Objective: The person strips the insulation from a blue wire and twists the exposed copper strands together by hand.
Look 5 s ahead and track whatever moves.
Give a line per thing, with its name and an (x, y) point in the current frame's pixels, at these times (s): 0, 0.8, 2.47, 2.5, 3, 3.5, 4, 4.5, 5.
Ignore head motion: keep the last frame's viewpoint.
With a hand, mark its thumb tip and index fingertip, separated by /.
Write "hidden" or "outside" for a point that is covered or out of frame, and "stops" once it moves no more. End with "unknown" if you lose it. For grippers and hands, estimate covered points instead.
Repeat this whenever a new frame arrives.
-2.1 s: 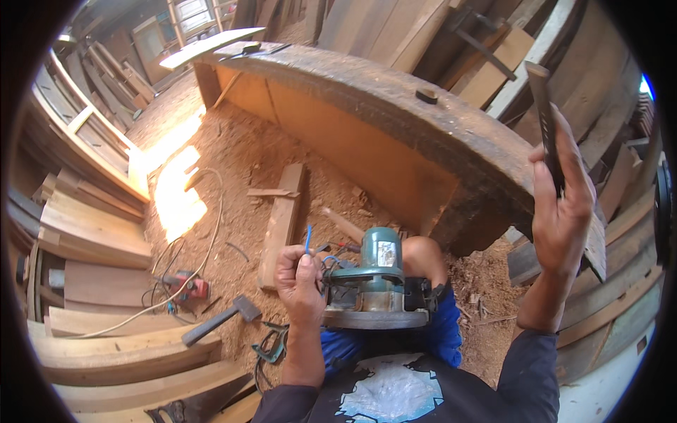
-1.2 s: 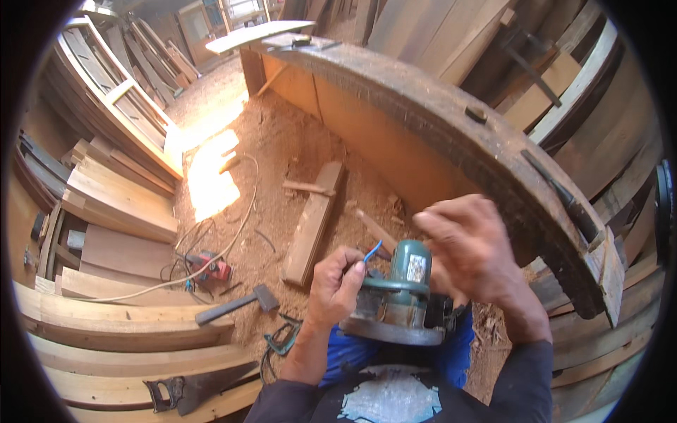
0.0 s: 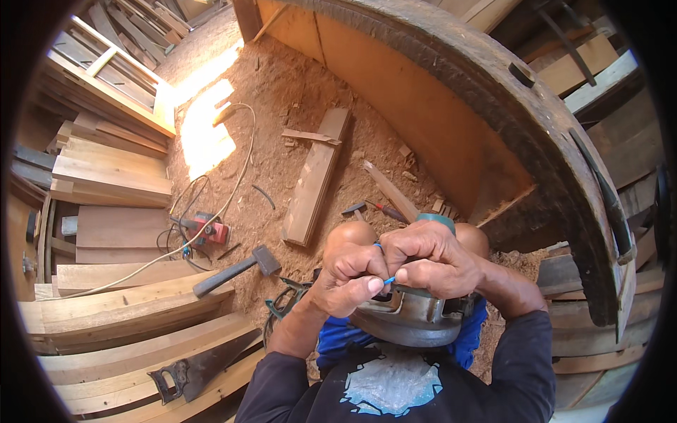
blue wire: (387, 281) (382, 253) (385, 249) (386, 250) (388, 280) (383, 254) (390, 255) (375, 244) (383, 246)
left hand: (379, 279)/(376, 289) (380, 259)/(377, 267) (382, 249)/(373, 261) (383, 251)/(374, 262) (381, 286)/(368, 288) (371, 260)/(369, 266) (384, 262)/(378, 259) (372, 257)/(365, 260) (381, 248)/(371, 258)
right hand: (401, 273)/(411, 280) (402, 254)/(395, 243) (404, 252)/(401, 245) (406, 252)/(404, 248) (400, 278)/(408, 278) (405, 254)/(400, 252) (410, 249)/(409, 245) (428, 219)/(423, 212) (401, 258)/(402, 247)

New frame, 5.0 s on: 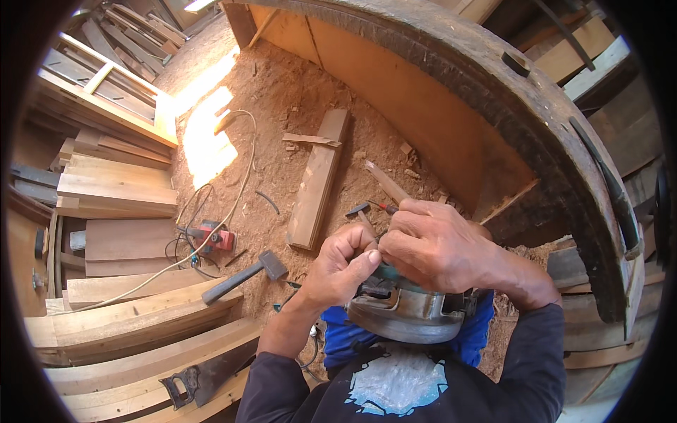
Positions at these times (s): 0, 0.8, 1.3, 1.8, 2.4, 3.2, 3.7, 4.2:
blue wire: (379, 252) (384, 259) (376, 245) (384, 232) (366, 222) (377, 238) (381, 253) (381, 252)
left hand: (377, 254)/(368, 264) (381, 268)/(368, 266) (364, 252)/(365, 261) (378, 241)/(377, 232) (360, 226)/(361, 230) (373, 241)/(375, 247) (376, 261)/(371, 263) (374, 259)/(369, 261)
right hand: (398, 263)/(397, 252) (401, 260)/(408, 255) (401, 254)/(398, 237) (399, 225)/(408, 216) (420, 210)/(409, 201) (391, 243)/(387, 233) (401, 261)/(401, 251) (404, 253)/(403, 246)

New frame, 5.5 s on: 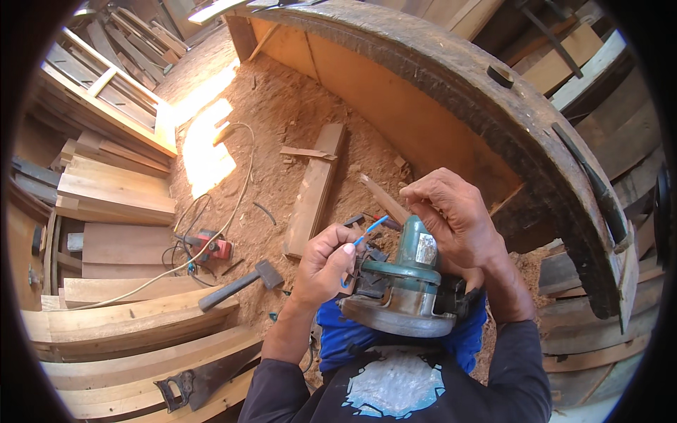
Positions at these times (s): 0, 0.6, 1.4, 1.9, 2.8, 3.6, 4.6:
blue wire: (366, 234) (377, 235) (379, 262) (379, 257) (378, 245) (381, 263) (367, 241)
left hand: (350, 247)/(358, 247) (368, 245)/(367, 247) (375, 265)/(369, 265) (374, 263)/(369, 265) (375, 246)/(372, 252) (375, 271)/(371, 274) (357, 246)/(362, 253)
right hand: (415, 211)/(409, 193) (396, 237)/(393, 225) (395, 266)/(390, 255) (396, 258)/(403, 251) (395, 247)/(382, 233) (398, 263)/(403, 256) (403, 234)/(390, 213)

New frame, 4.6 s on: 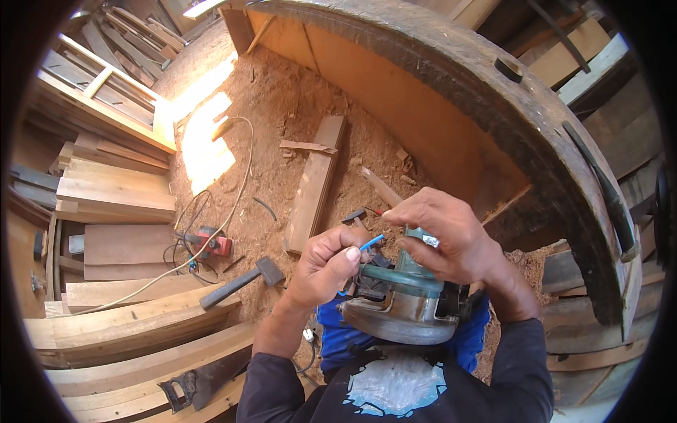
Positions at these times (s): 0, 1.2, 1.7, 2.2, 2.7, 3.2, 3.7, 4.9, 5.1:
steel chisel with dark handle: (606, 188) (606, 188) (606, 188) (606, 188) (605, 182) (605, 191) (389, 309) stops
blue wire: (367, 246) (377, 247) (378, 240) (379, 239) (350, 224) (342, 222) (339, 231) (349, 230) (354, 236)
left hand: (356, 252)/(361, 258) (370, 251)/(373, 256) (368, 249)/(372, 251) (369, 245)/(375, 248) (347, 234)/(350, 230) (337, 232)/(342, 225) (340, 243)/(333, 238) (350, 246)/(342, 242) (352, 248)/(343, 245)
right hand: (405, 239)/(391, 219) (388, 245)/(389, 235) (394, 233)/(393, 228) (394, 237)/(390, 222) (617, 191)/(624, 167) (602, 211)/(608, 176) (389, 323)/(380, 264) (381, 327)/(371, 274) (386, 321)/(380, 266)

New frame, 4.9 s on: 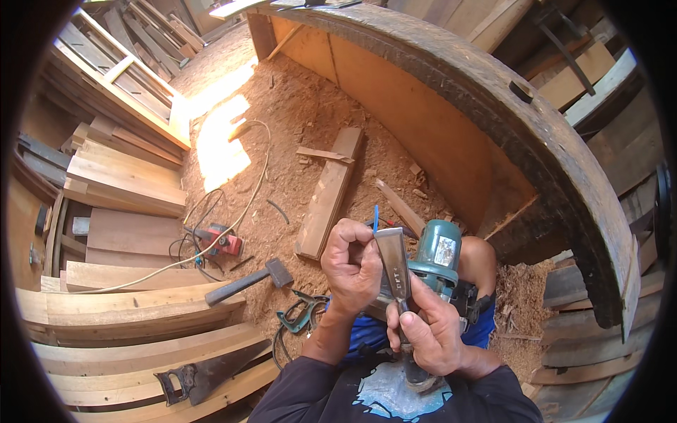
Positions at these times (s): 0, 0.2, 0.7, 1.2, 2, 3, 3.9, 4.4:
steel chisel with dark handle: (405, 307) (408, 302) (441, 260) (423, 229) (419, 231) (415, 220) (401, 230) (394, 215)
blue wire: (376, 225) (381, 231) (375, 235) (397, 242) (393, 244) (398, 252) (387, 240) (377, 226)
left hand: (375, 241)/(369, 236) (378, 242)/(371, 239) (372, 247)/(366, 239) (388, 258)/(387, 259) (381, 251)/(386, 256) (387, 252)/(384, 266) (374, 246)/(381, 254) (373, 237)/(368, 234)
right hand: (404, 316)/(395, 268) (410, 310)/(404, 260) (430, 268)/(420, 240) (397, 248)/(402, 215) (396, 249)/(397, 221) (409, 253)/(408, 231) (393, 256)/(406, 250) (392, 234)/(397, 233)

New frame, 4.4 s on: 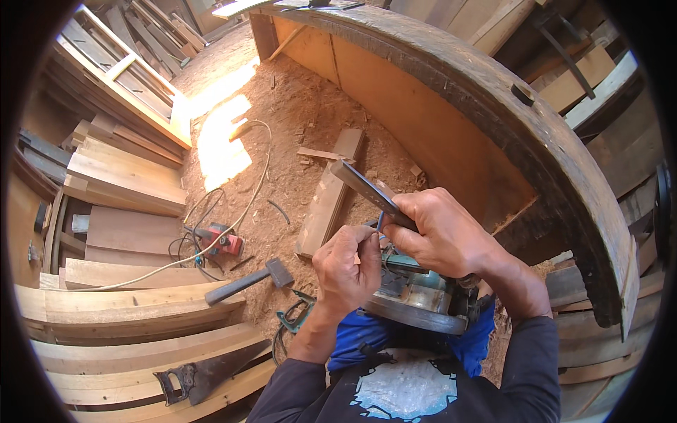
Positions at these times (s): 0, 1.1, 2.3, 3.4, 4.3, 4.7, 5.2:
steel chisel with dark handle: (397, 214) (387, 225) (415, 293) (414, 294) (432, 274) (418, 293) (413, 293)
blue wire: (380, 225) (383, 234) (365, 225) (367, 231) (365, 223) (360, 222) (368, 224)
left hand: (376, 236)/(371, 233) (378, 238)/(379, 238) (359, 231)/(367, 236) (361, 235)/(363, 246) (361, 232)/(359, 225) (353, 230)/(359, 227) (362, 234)/(366, 232)
right hand: (395, 233)/(400, 231) (390, 241)/(402, 230) (413, 285)/(395, 271) (413, 287)/(394, 287) (431, 262)/(407, 242) (416, 284)/(400, 239) (411, 286)/(394, 245)

